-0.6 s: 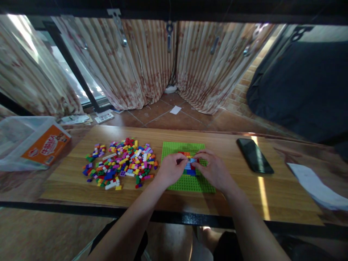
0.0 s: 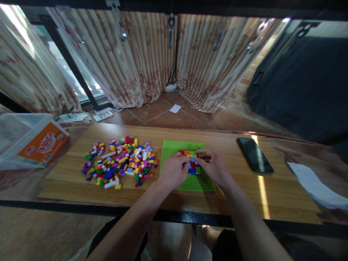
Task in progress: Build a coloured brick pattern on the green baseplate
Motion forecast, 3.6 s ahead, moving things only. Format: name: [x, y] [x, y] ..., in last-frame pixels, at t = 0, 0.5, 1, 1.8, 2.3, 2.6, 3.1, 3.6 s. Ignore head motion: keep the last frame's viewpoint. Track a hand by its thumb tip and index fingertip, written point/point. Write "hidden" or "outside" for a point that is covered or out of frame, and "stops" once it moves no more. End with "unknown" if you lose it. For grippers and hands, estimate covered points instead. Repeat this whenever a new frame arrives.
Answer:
right hand: [196, 158]/[195, 153] [194, 159]/[194, 154] [193, 157]/[193, 154] [190, 156]/[194, 155] [190, 156]/[193, 155] [190, 155]/[193, 155] [190, 156]/[193, 155] [195, 156]/[193, 155]

